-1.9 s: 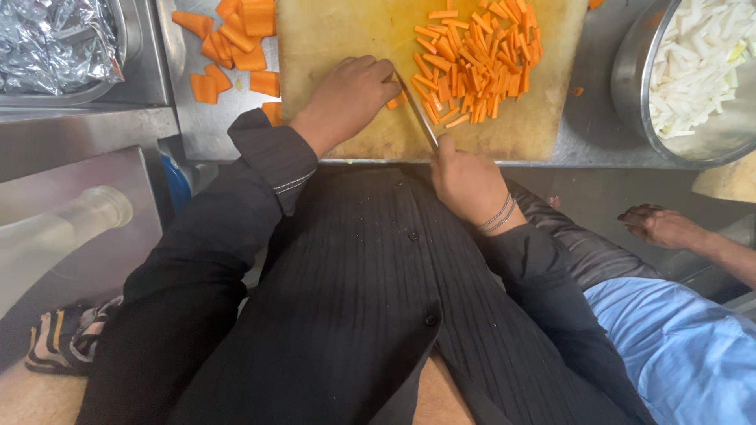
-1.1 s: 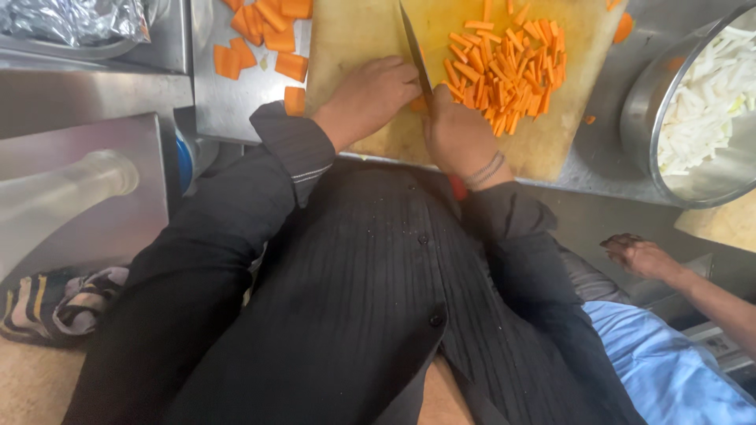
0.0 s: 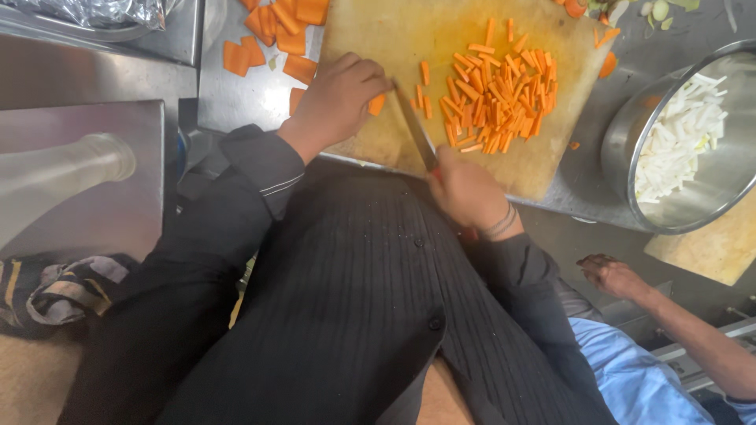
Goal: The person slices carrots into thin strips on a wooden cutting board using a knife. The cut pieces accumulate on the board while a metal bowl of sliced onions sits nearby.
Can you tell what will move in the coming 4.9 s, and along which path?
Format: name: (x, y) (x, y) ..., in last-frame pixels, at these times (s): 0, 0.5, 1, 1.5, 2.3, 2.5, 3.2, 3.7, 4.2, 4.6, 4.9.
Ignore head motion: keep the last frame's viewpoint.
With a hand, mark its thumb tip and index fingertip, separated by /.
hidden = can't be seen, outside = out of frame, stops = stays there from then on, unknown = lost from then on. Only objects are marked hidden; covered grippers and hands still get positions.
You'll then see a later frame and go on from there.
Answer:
red-handled kitchen knife: (429, 156) (444, 161) (440, 166) (429, 153) (419, 141) (429, 145) (456, 159) (448, 164) (445, 156) (437, 149) (427, 106)
orange carrot slab: (374, 102) (409, 114) (408, 120) (402, 113) hidden hidden hidden hidden hidden hidden hidden
left hand: (368, 100)/(386, 89) (401, 120)/(403, 113) (396, 118)/(405, 116) (394, 117)/(398, 116) (350, 74)/(365, 52) (317, 34)/outside (393, 132)/(405, 123) (413, 123)/(424, 120) (412, 117)/(422, 113) (403, 116)/(411, 111) (402, 118)/(407, 114)
right hand: (431, 179)/(443, 167) (440, 181)/(453, 170) (440, 185)/(451, 172) (425, 167)/(434, 157) (420, 162)/(431, 151) (428, 165)/(437, 158) (452, 179)/(465, 167) (451, 182)/(459, 173) (447, 172)/(453, 162) (437, 167)/(450, 159) (427, 123)/(438, 113)

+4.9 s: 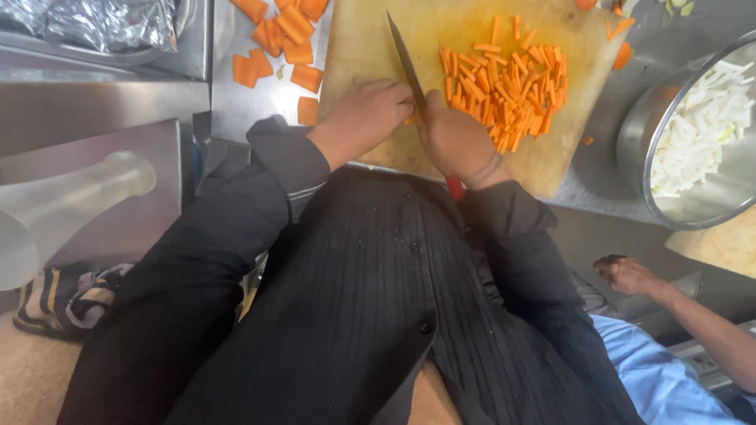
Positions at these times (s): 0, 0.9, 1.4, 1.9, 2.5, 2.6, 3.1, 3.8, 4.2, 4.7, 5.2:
red-handled kitchen knife: (423, 106) (412, 98) (413, 115) (420, 138) (448, 126) (449, 125) (445, 128) (447, 126) (447, 149) (435, 142) (428, 130)
left hand: (396, 119)/(401, 115) (393, 115)/(398, 112) (387, 112)/(394, 105) (337, 4)/outside (318, 2)/outside (321, 6)/outside (327, 4)/outside (414, 143)/(428, 123) (414, 121)/(427, 114) (416, 113)/(425, 108) (411, 119)/(419, 111)
right hand: (423, 123)/(434, 113) (408, 125)/(423, 110) (408, 136)/(423, 121) (417, 151)/(429, 133) (442, 144)/(461, 132) (441, 142)/(459, 132) (439, 143)/(456, 136) (444, 154)/(455, 147) (445, 169)/(457, 163) (429, 159)/(443, 151) (421, 150)/(433, 139)

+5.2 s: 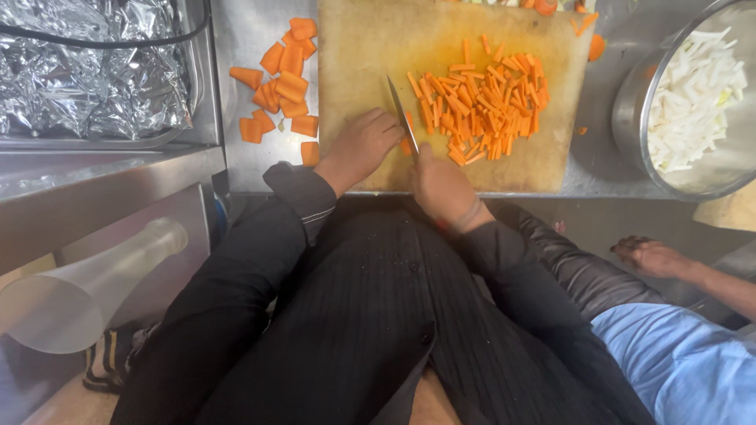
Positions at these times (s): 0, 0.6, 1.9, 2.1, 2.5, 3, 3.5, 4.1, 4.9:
red-handled kitchen knife: (415, 150) (419, 168) (431, 165) (429, 168) (410, 149) (421, 161) (418, 161) (402, 165) (431, 159)
orange carrot slab: (404, 143) (398, 138) (398, 137) (395, 136) (391, 138) (388, 132) (383, 133) hidden hidden
left hand: (394, 144)/(400, 135) (395, 145)/(397, 138) (387, 145)/(399, 131) (383, 136)/(390, 131) (383, 136)/(385, 134) (374, 136)/(381, 128) (373, 136)/(377, 131) (302, 64)/(284, 30) (376, 148)/(391, 142)
right hand: (411, 169)/(421, 158) (418, 187)/(431, 175) (429, 181)/(439, 172) (430, 184)/(441, 178) (411, 165)/(421, 153) (422, 176)/(432, 165) (422, 179)/(432, 167) (405, 180)/(414, 167) (430, 181)/(440, 169)

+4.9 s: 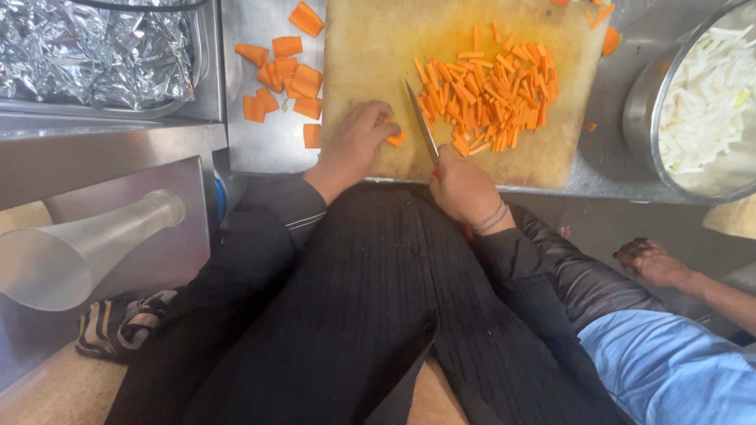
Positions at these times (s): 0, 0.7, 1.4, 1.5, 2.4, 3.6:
red-handled kitchen knife: (433, 153) (427, 158) (413, 138) (417, 142) (435, 152) (432, 162)
left hand: (378, 139)/(394, 133) (390, 132)/(399, 127) (388, 132)/(396, 127) (387, 131)/(396, 126) (380, 129)/(391, 121) (320, 39)/(316, 18)
right hand: (431, 175)/(442, 165) (425, 176)/(436, 161) (412, 158)/(427, 145) (415, 162)/(430, 150) (434, 173)/(447, 159) (430, 180)/(438, 157)

